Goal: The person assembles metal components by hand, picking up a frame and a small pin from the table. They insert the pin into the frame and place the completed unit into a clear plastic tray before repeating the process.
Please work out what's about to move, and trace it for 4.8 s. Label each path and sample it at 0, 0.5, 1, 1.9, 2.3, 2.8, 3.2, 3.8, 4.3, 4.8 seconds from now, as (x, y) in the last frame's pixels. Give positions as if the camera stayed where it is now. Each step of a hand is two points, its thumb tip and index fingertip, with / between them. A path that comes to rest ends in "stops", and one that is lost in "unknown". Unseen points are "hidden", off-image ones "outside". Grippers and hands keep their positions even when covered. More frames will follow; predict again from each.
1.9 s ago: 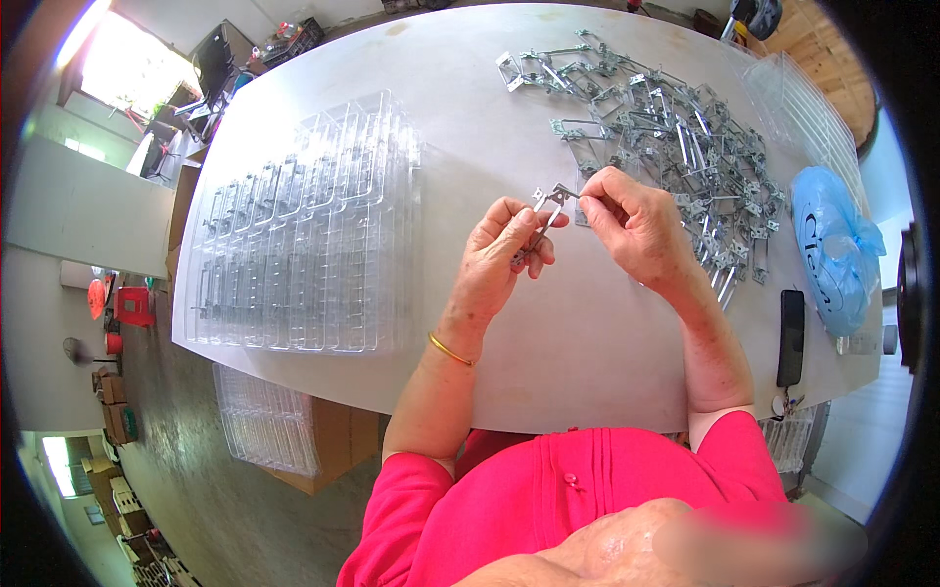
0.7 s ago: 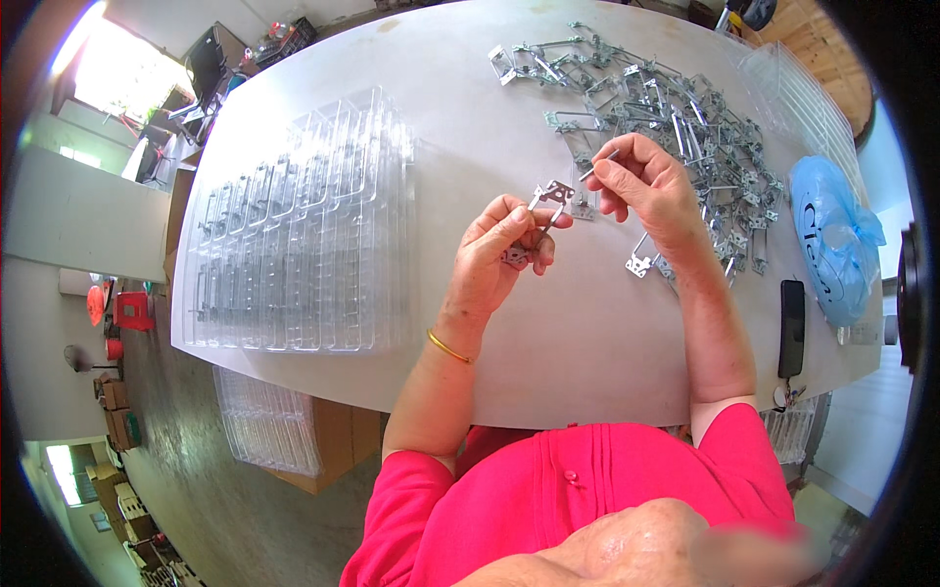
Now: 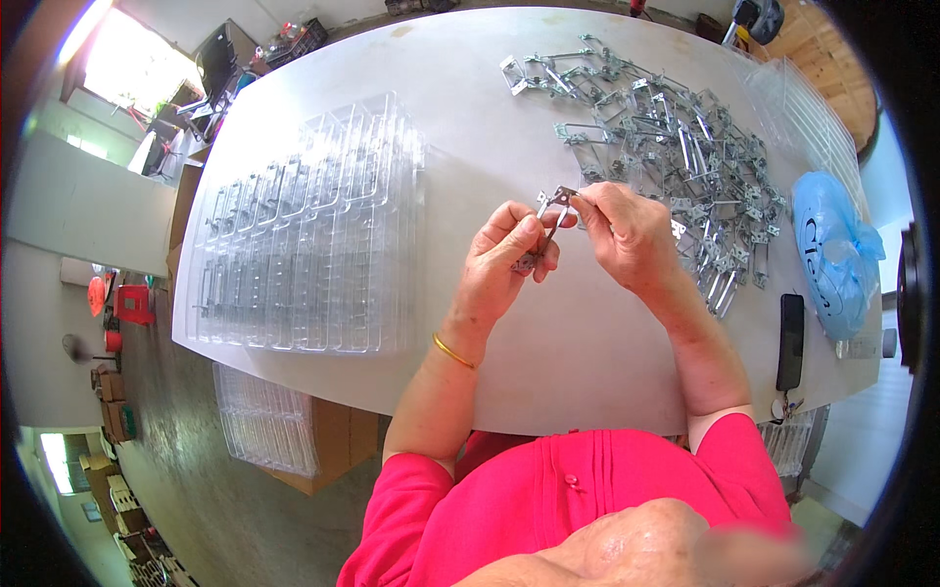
metal wire frame with end plates: (545, 229) (558, 223) (562, 244) (536, 221) (553, 217) (544, 208) (540, 194) (519, 188) (559, 204) (561, 219)
small metal pin: (576, 195) (575, 197) (601, 195) (570, 193) (597, 231) hidden hidden hidden hidden hidden
left hand: (527, 218)/(533, 231) (543, 228)/(548, 240) (553, 236)/(552, 256) (521, 212)/(528, 224) (556, 234)/(551, 228) (548, 229)/(548, 218) (539, 214)/(539, 225) (542, 213)/(537, 224) (565, 229)/(554, 233) (549, 254)/(538, 256)
right hand: (584, 201)/(589, 200) (588, 199)/(570, 202) (607, 175)/(603, 185) (584, 202)/(599, 201) (587, 199)/(579, 192) (580, 216)/(581, 208) (582, 225)/(568, 211) (582, 233)/(560, 219) (588, 227)/(576, 216) (609, 230)/(606, 223)

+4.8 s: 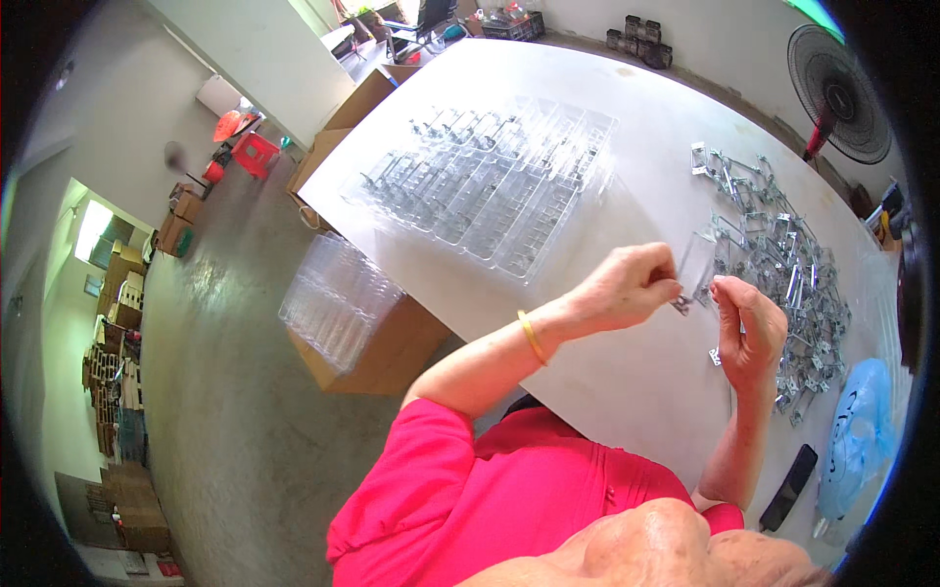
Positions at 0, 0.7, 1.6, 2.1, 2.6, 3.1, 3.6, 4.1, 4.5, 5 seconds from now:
metal wire frame with end plates: (693, 271) (510, 128) (512, 145) (519, 142) hidden hidden hidden hidden hidden hidden
small metal pin: hidden hidden hidden hidden hidden (851, 330) (864, 363) (842, 337) (817, 320) (815, 318)
metal wire frame with end plates: (711, 281) (711, 281) (711, 281) (711, 281) (711, 281) (711, 281) (709, 273) (707, 306) (695, 333) (724, 313)
left hand: (675, 291)/(666, 289) (496, 138)/(490, 136) (512, 139)/(501, 143) (516, 149)/(514, 141) (515, 149)/(515, 143) (626, 170)/(614, 149) (697, 296)/(699, 280) (695, 313)/(698, 311) (692, 327)/(699, 331) (699, 313)/(706, 307)
right hand: (722, 293)/(724, 284) (695, 308)/(695, 299) (690, 308)/(688, 297) (712, 302)/(715, 290) (787, 303)/(796, 288) (874, 327)/(884, 306) (899, 350)/(898, 338) (868, 325)/(874, 309) (834, 302)/(841, 283) (831, 292)/(835, 276)

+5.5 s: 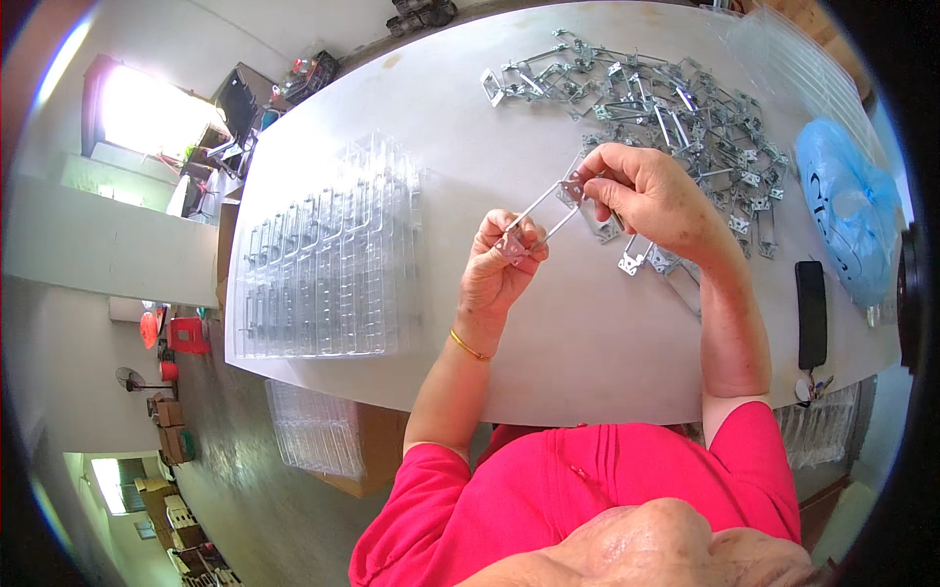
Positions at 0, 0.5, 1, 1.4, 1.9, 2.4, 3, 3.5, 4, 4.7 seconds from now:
small metal pin: (576, 176) (573, 208) (568, 233) (572, 199) (551, 197) (547, 194) (545, 207) (559, 216) (578, 173) (547, 193)
metal wire frame with end plates: (540, 219) (554, 242) (558, 258) (546, 243) (544, 239) (545, 238) (551, 243) (566, 249) (539, 239) (538, 241)
left hand: (517, 253)/(505, 230) (517, 233)/(547, 241) (541, 245)/(553, 281) (528, 230)/(547, 256) (527, 230)/(551, 248) (527, 232)/(552, 249) (547, 246)/(556, 246) (573, 259)/(574, 229) (526, 239)/(556, 213) (517, 239)/(553, 211)
right hand: (596, 185)/(588, 188) (591, 209)/(595, 215) (585, 230)/(591, 232) (583, 175)/(578, 172) (570, 183)/(567, 174) (563, 186)/(561, 174) (570, 206)/(557, 196) (573, 220)/(577, 223) (574, 177)/(580, 172) (559, 191)/(566, 187)

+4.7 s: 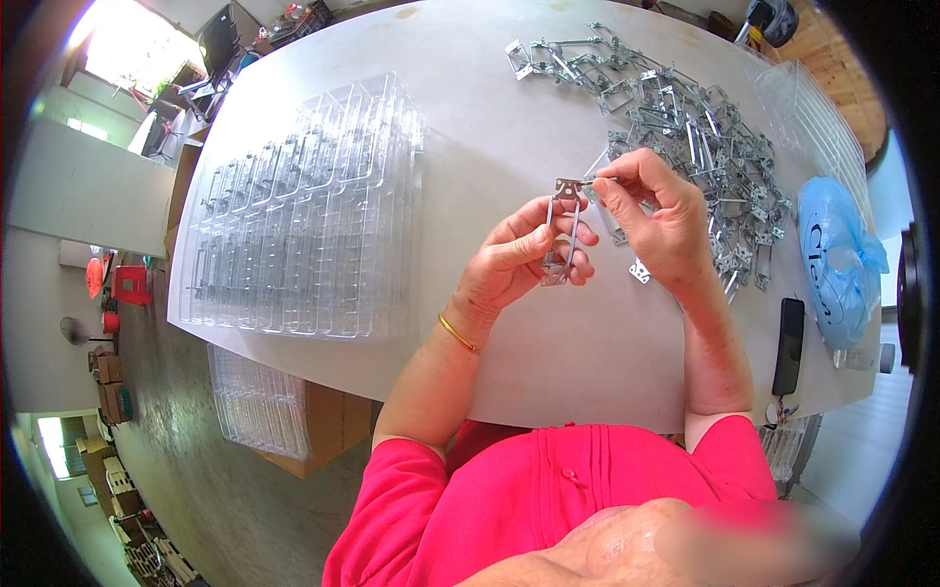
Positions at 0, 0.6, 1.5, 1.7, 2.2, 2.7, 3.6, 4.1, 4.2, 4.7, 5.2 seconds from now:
small metal pin: (590, 182) (575, 190) (617, 251) (618, 199) (589, 190) (584, 192) (574, 187) (597, 164) (611, 160) (588, 197) (586, 187)
metal wire frame with end plates: (561, 230) (569, 239) (590, 283) (587, 273) (560, 236) (561, 238) (535, 196) (551, 197) (564, 194) (563, 238) (559, 216)
left hand: (545, 225)/(581, 202) (556, 244)/(579, 189) (588, 299)/(615, 258) (584, 284)/(612, 248) (545, 227)/(582, 205) (550, 232)/(581, 204) (537, 211)/(537, 167) (550, 218)/(547, 170) (538, 210)/(554, 177) (547, 215)/(562, 234) (541, 210)/(552, 217)
right hand: (605, 183)/(613, 181) (598, 185)/(615, 209) (596, 221)/(605, 234) (611, 168)/(611, 183) (607, 180)/(613, 180) (596, 196)/(606, 190) (588, 193)/(586, 200) (598, 173)/(603, 176) (612, 168)/(617, 169) (598, 203)/(602, 198) (605, 195)/(609, 198)

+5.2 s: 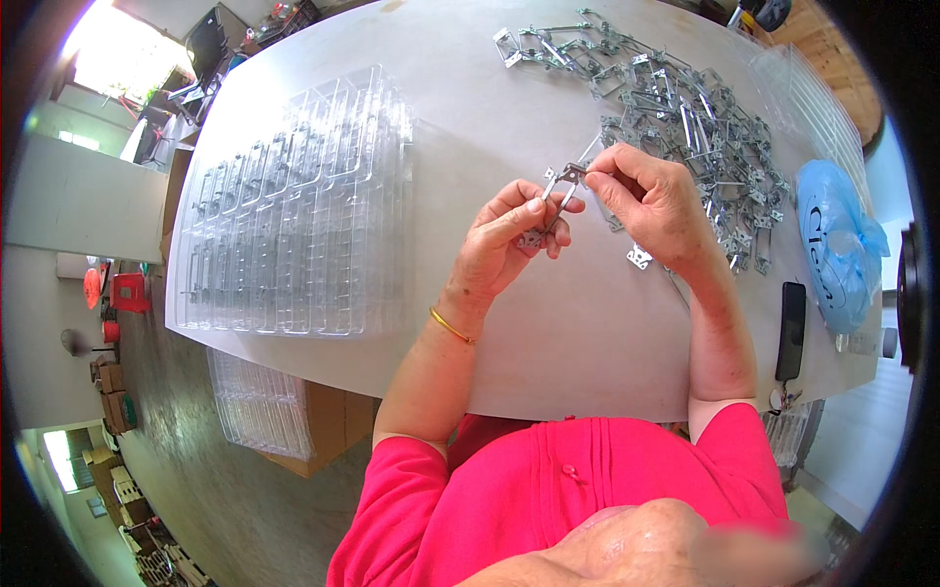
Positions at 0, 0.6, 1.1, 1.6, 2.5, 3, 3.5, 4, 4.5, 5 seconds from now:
small metal pin: (579, 173) (576, 177) (586, 192) (609, 154) (577, 161) (578, 170) (613, 212) (609, 165) (572, 169) (558, 179)
metal wire frame with end plates: (552, 204) (564, 212) (576, 221) (553, 209) (552, 202) (563, 211) (587, 227) (564, 215) (550, 207) (558, 218)
left hand: (533, 198)/(545, 205) (555, 216)/(565, 220) (579, 239)/(586, 238) (538, 207)/(551, 210) (533, 204)/(543, 206) (551, 215)/(561, 218) (576, 242)/(583, 244) (550, 216)/(558, 223) (533, 203)/(542, 205) (552, 218)/(554, 215)
right hand: (598, 180)/(603, 184) (594, 185)/(591, 170) (593, 194)/(603, 205) (613, 155)/(618, 157) (599, 164)/(614, 173) (599, 156)/(592, 177) (595, 178)/(600, 202) (621, 135)/(623, 148) (590, 172)/(602, 168) (587, 180)/(594, 173)

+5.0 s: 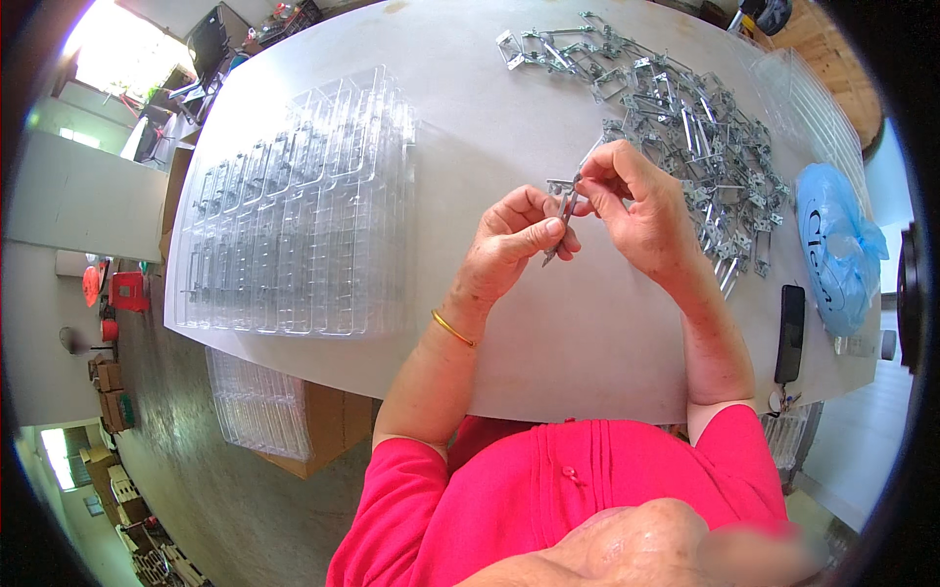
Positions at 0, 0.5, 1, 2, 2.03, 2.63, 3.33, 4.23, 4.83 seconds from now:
small metal pin: (561, 182) (597, 165) (577, 174) (568, 185) (567, 186) (570, 180) hidden hidden hidden
metal wire frame with end plates: (561, 220) (552, 199) (568, 206) (537, 181) (537, 182) (530, 163) (517, 155) (326, 277) (302, 269)
left hand: (555, 221)/(556, 217) (551, 211)/(544, 199) (572, 230)/(567, 204) (543, 185)/(556, 199) (542, 186)/(554, 200) (539, 186)/(545, 181) (532, 175)/(527, 171) (316, 283)/(317, 281) (289, 280)/(292, 278)
right hand: (590, 183)/(597, 176) (621, 173)/(615, 161) (597, 179)/(599, 182) (579, 199)/(581, 193) (578, 200)/(578, 193) (577, 192)/(579, 188) (584, 176)/(576, 160) (507, 279)/(501, 272) (509, 281)/(506, 276)

